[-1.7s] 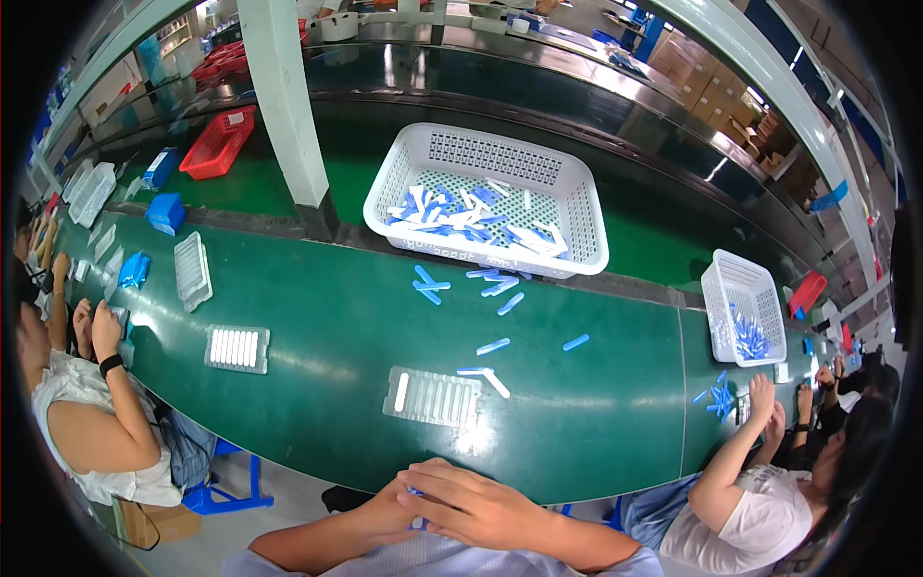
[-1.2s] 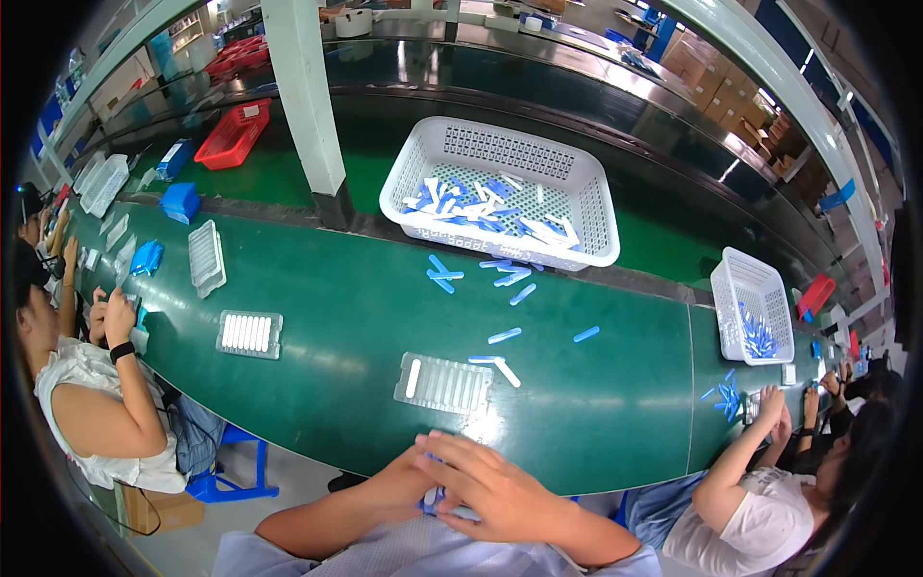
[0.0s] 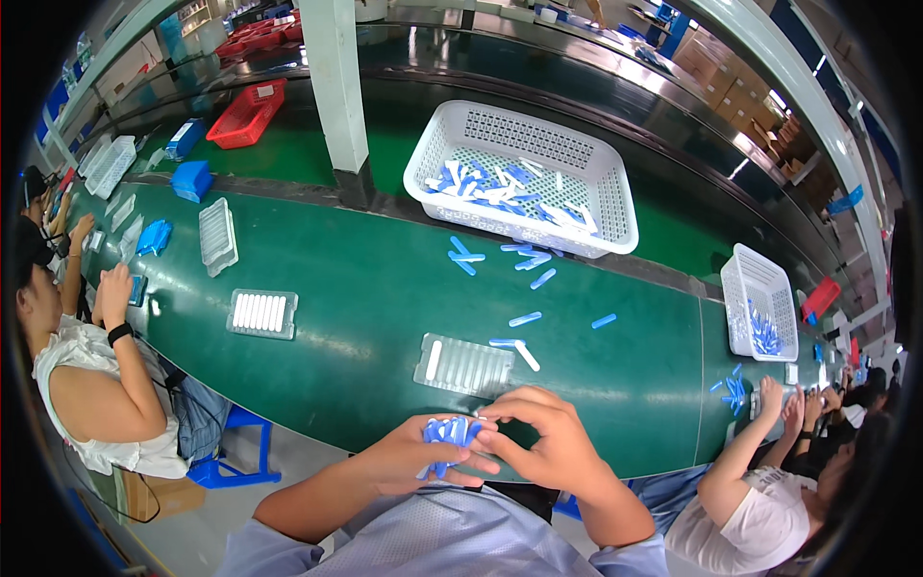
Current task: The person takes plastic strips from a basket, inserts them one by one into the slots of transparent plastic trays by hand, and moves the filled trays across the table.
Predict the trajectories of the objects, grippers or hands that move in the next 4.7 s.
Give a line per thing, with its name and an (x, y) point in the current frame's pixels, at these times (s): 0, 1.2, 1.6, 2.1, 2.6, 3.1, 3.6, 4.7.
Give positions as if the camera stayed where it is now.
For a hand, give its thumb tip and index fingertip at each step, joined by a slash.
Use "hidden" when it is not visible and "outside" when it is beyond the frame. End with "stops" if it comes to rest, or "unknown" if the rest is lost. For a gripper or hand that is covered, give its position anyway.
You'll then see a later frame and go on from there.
bunch of blue and white plastic strips: (448, 439) (430, 395) (441, 406) (453, 411) (434, 407) (395, 388) (439, 437) (403, 406)
blue and white plastic strip: hidden (501, 398) (470, 380) (465, 375) (461, 370) stops
blue and white plastic strip: hidden hidden hidden hidden hidden hidden (462, 423) (478, 372)
left hand: (472, 451)/(492, 430) (467, 406)/(471, 395) (447, 403)/(448, 392) (438, 410)/(455, 395) (419, 411)/(454, 380) (437, 399)/(434, 376) (457, 439)/(477, 432) (432, 407)/(444, 393)
right hand: (487, 440)/(491, 412) (523, 392)/(517, 389) (492, 375)/(485, 373) (478, 370)/(481, 367) (486, 400)/(479, 386) (499, 413)/(488, 393) (470, 426)/(468, 419) (484, 391)/(488, 386)

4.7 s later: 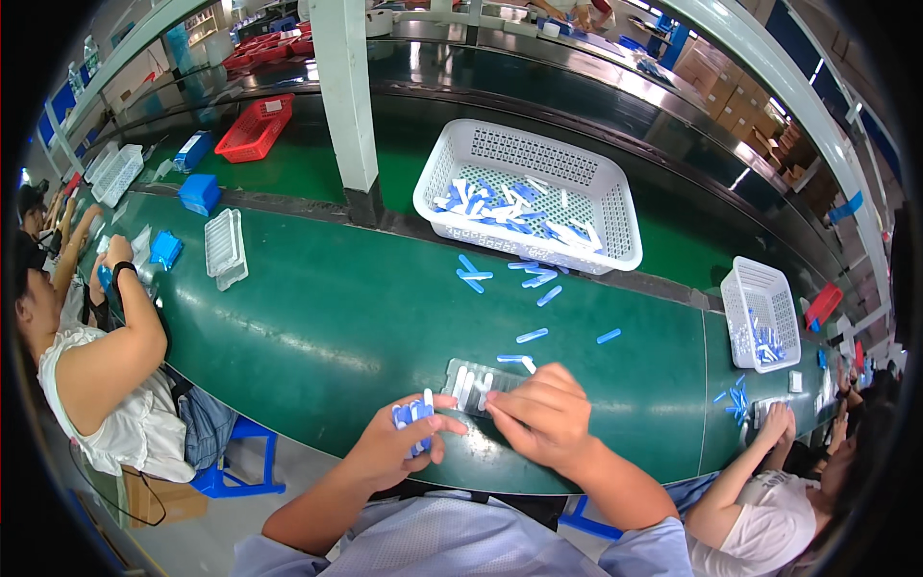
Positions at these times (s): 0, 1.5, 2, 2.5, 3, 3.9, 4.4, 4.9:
bunch of blue and white plastic strips: (412, 420) (445, 436) (483, 416) (482, 418) (477, 412) (460, 385) (471, 363) (464, 368)
blue and white plastic strip: hidden (501, 429) (531, 427) (527, 420) (519, 411) (543, 396) (497, 392) (498, 394)
left hand: (441, 422)/(453, 408) (477, 430)/(480, 421) (508, 424)/(516, 416) (503, 422)/(513, 410) (503, 424)/(513, 422) (477, 394)/(473, 381) (467, 371)/(472, 357) (497, 381)/(495, 373)
right hand: (493, 405)/(497, 401) (496, 443)/(498, 420) (511, 440)/(518, 417) (518, 427)/(525, 414) (535, 414)/(533, 413) (554, 401)/(551, 402) (500, 388)/(501, 382) (509, 372)/(510, 367)

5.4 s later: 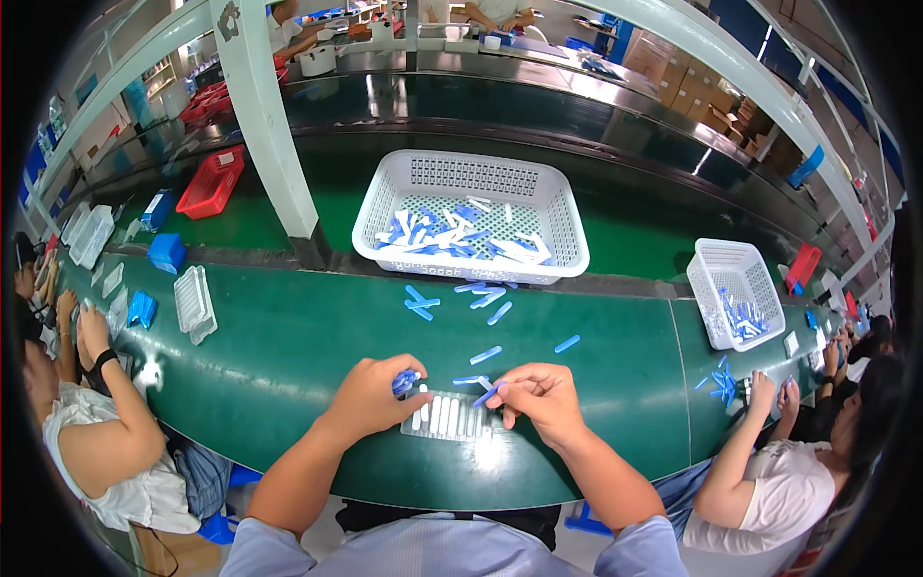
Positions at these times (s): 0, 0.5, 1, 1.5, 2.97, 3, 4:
bunch of blue and white plastic strips: (405, 382) (393, 369) (433, 418) (433, 405) (414, 393) (407, 387) (403, 405)
blue and white plastic strip: (487, 395) (470, 415) hidden hidden (469, 419) stops
blue and white plastic strip: hidden hidden (451, 411) (485, 384) (490, 392) (486, 405) (481, 420)
left hand: (434, 406)/(422, 382) (430, 384)/(424, 374) (454, 422)/(475, 412) (457, 413)/(469, 408) (440, 408)/(450, 403) (433, 399)/(441, 394) (427, 434)/(428, 388)
right hand: (505, 384)/(499, 386) (475, 412)/(466, 391) (464, 408)/(460, 397) (512, 373)/(505, 374) (506, 396)/(509, 393) (507, 398)/(512, 394) (489, 447)/(485, 394)

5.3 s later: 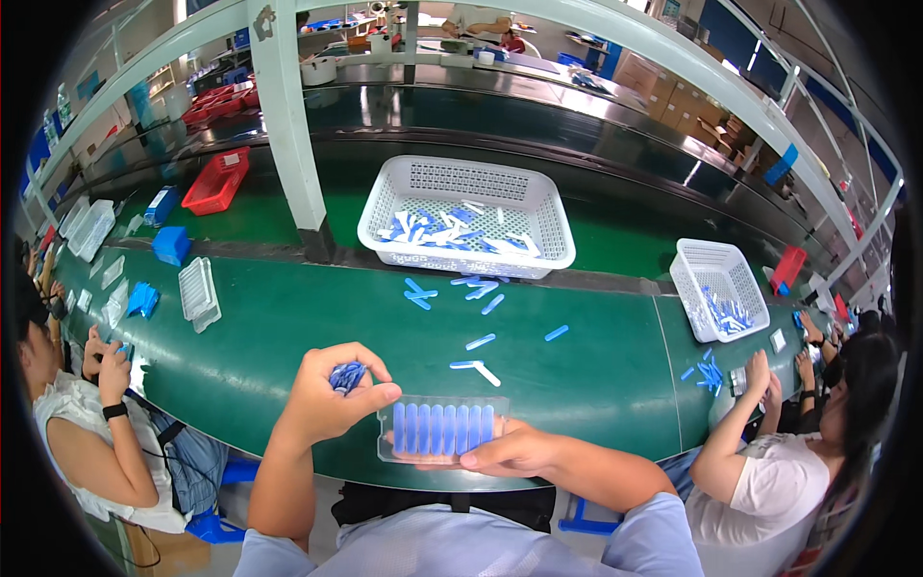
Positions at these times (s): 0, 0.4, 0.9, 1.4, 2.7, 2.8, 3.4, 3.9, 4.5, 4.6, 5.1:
bunch of blue and white plastic strips: (348, 376) (330, 391) (230, 451) (231, 449) (384, 411) (382, 396) (374, 433) (412, 423) (328, 430) (368, 448) (375, 455)
clear slotted plastic tray: (443, 430) (430, 417) (287, 396) (215, 373) stops
clear slotted plastic tray: hidden hidden hidden hidden (429, 406) (430, 406) (417, 428) (432, 421) (426, 407) stops
clear slotted plastic tray: hidden hidden hidden hidden (510, 427) (525, 423) (504, 405) stops
clear slotted plastic tray: (199, 291) (199, 291) (199, 291) (199, 291) (510, 429) (526, 426) (552, 412) (586, 425) (587, 401) stops
blue and white plastic strip: (411, 428) (322, 411) (249, 389) (205, 371) hidden hidden hidden hidden hidden hidden hidden
blue and white plastic strip: (437, 430) (345, 417) (265, 396) (216, 379) hidden hidden hidden hidden hidden hidden hidden
blue and white plastic strip: (450, 430) (356, 419) (274, 400) (222, 383) hidden hidden hidden hidden hidden hidden hidden
blue and white plastic strip: (463, 430) (366, 421) (281, 404) (228, 387) hidden hidden hidden hidden hidden hidden hidden
blue and white plastic strip: (487, 427) (387, 423) (294, 407) (234, 391) hidden hidden hidden hidden hidden hidden hidden
left hand: (401, 392)/(385, 384) (381, 397)/(359, 386) (249, 429)/(243, 436) (233, 418)/(233, 429) (407, 447)/(412, 373) (408, 429)/(405, 369) (406, 456)/(387, 405) (426, 448)/(426, 400) (328, 409)/(343, 398) (378, 439)/(404, 425) (393, 454)/(413, 449)
right hand: (466, 463)/(411, 425) (450, 452)/(416, 415) (317, 400)/(278, 378) (181, 323)/(182, 270) (543, 458)/(507, 435) (553, 459)/(523, 433) (573, 446)/(556, 390) (591, 449)/(572, 408) (562, 424)/(552, 373) (512, 442)/(504, 400) (398, 449)/(391, 434)

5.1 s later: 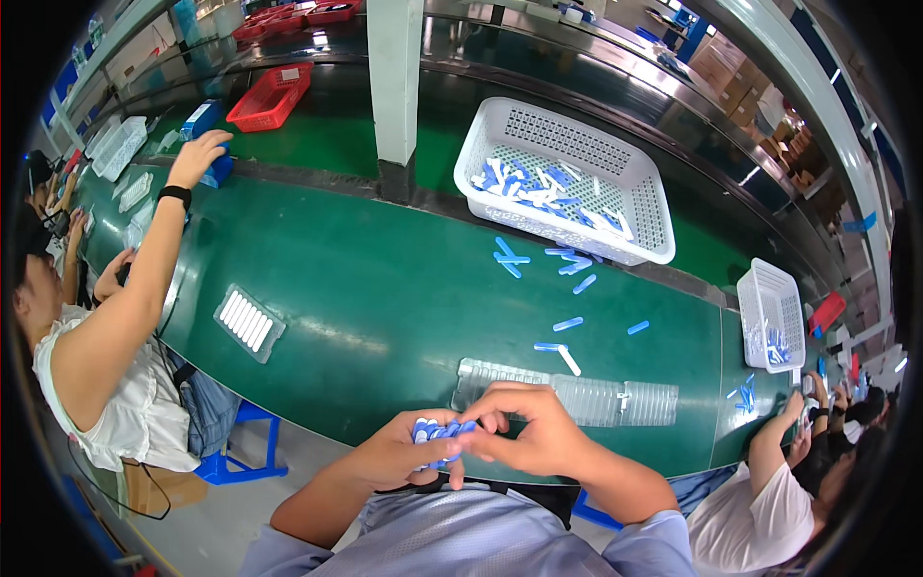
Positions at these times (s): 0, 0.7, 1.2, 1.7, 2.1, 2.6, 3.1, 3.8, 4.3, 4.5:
bunch of blue and white plastic strips: (438, 439) (411, 422) (410, 424) (439, 436) (418, 425) (423, 428) (428, 427) (447, 442) (431, 433) (449, 438)
blue and white plastic strip: (461, 428) (466, 385) stops
blue and white plastic strip: hidden hidden hidden (467, 429) (502, 388) (491, 389) (481, 388) stops
blue and white plastic strip: hidden hidden hidden hidden hidden hidden hidden (526, 384) (508, 398) (491, 389)
left hand: (462, 442)/(479, 434) (427, 420)/(444, 399) (430, 426)/(445, 407) (459, 446)/(474, 427) (435, 428)/(450, 409) (437, 431)/(450, 408) (439, 430)/(454, 410) (465, 448)/(480, 430) (446, 436)/(461, 418) (464, 441)/(481, 426)
right hand: (470, 438)/(465, 421) (481, 382)/(471, 339) (497, 391)/(504, 378) (472, 438)/(467, 418) (518, 387)/(520, 386) (506, 388)/(512, 384) (500, 389)/(501, 339) (535, 401)/(542, 391) (520, 417)/(520, 397) (499, 435)/(497, 413)

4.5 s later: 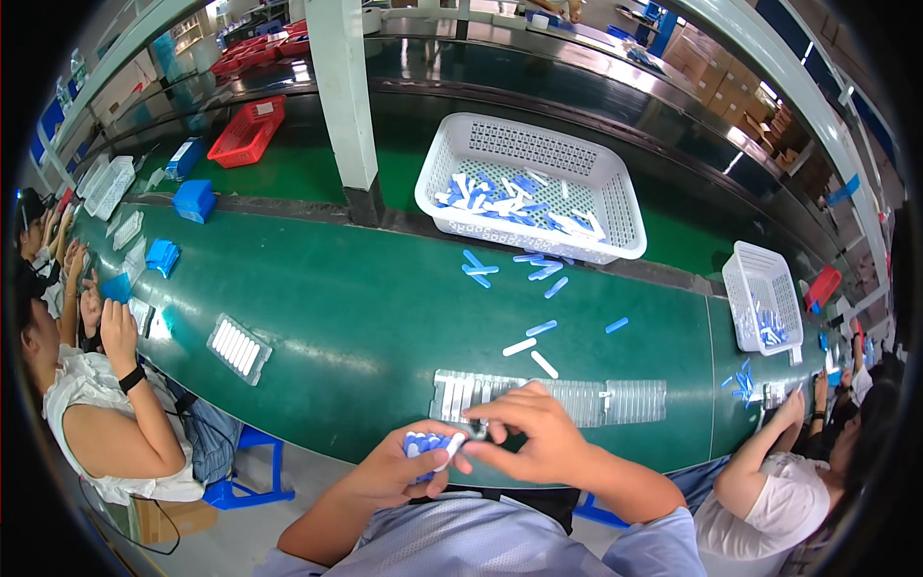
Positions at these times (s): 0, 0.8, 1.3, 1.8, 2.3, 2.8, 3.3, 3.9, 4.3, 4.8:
bunch of blue and white plastic strips: (430, 449) (411, 448) (407, 450) (418, 448) (451, 370) (438, 402) (443, 412) (447, 415) (456, 378) (471, 412)
blue and white plastic strip: hidden (495, 380) (475, 398) (476, 399) (483, 399) (483, 399) (483, 399) (483, 399) hidden hidden
blue and white plastic strip: hidden hidden hidden hidden (523, 401) (525, 380) (500, 405) (496, 401) (496, 401) hidden
left hand: (443, 451)/(461, 435) (427, 453)/(441, 435) (424, 454)/(438, 436) (434, 453)/(448, 437) (476, 385)/(482, 375) (458, 410)/(469, 395) (456, 417)/(471, 405) (460, 422)/(476, 407) (482, 401)/(503, 384) (489, 439)/(516, 421)
right hand: (475, 442)/(471, 421) (522, 393)/(518, 380) (487, 432)/(484, 409) (497, 420)/(488, 402) (540, 405)/(546, 403) (540, 386)/(545, 373) (507, 414)/(513, 409) (513, 398)/(512, 366) (522, 396)/(525, 377) (523, 378)/(520, 382)

